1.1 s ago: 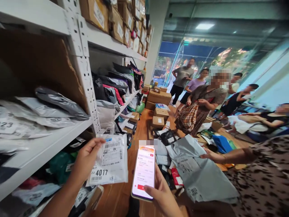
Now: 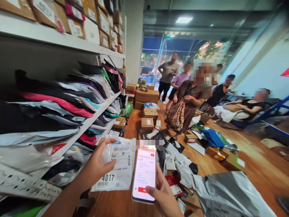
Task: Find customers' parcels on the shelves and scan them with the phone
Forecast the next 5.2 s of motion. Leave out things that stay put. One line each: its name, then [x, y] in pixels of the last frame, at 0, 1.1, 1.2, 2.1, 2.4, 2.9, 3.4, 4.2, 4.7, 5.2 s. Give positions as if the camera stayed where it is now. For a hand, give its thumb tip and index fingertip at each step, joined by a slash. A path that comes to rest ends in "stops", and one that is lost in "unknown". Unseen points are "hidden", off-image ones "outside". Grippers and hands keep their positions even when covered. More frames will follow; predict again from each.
small white parcel labeled 4017: [116, 165] [130, 160] [130, 160] [140, 152] [144, 142] [146, 113] [151, 102] [169, 96] [177, 96] [177, 87]
smartphone: [145, 173] [154, 173] [154, 173] [161, 167] [163, 160] [157, 129] [159, 112] [178, 104] [182, 102] [176, 105]
left hand: [115, 157]/[116, 142] [128, 155]/[128, 140] [129, 155]/[129, 140] [135, 149]/[138, 136] [141, 141]/[142, 131] [148, 114]/[144, 112] [153, 104]/[150, 103] [169, 96]/[167, 95] [176, 96]/[175, 94] [181, 96]/[181, 97]
right hand: [146, 186]/[148, 159] [156, 187]/[157, 160] [157, 187]/[157, 159] [163, 178]/[163, 156] [164, 169]/[166, 152] [156, 130]/[163, 128] [158, 111]/[163, 112] [175, 104]/[181, 105] [179, 101]/[186, 104] [183, 103]/[181, 106]

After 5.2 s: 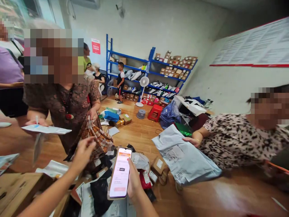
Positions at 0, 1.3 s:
smartphone: [121, 173] outside
left hand: [94, 141]/[92, 137] [206, 216]/outside
right hand: [129, 156]/[122, 158] outside/[190, 215]

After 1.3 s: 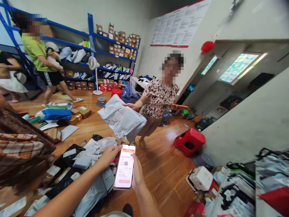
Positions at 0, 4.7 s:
smartphone: [125, 166] [165, 138]
large light gray mailer bag: [121, 118] [141, 151]
left hand: [125, 145]/[123, 156] [125, 140]/[121, 147]
right hand: [133, 152]/[126, 153] [167, 129]/[155, 136]

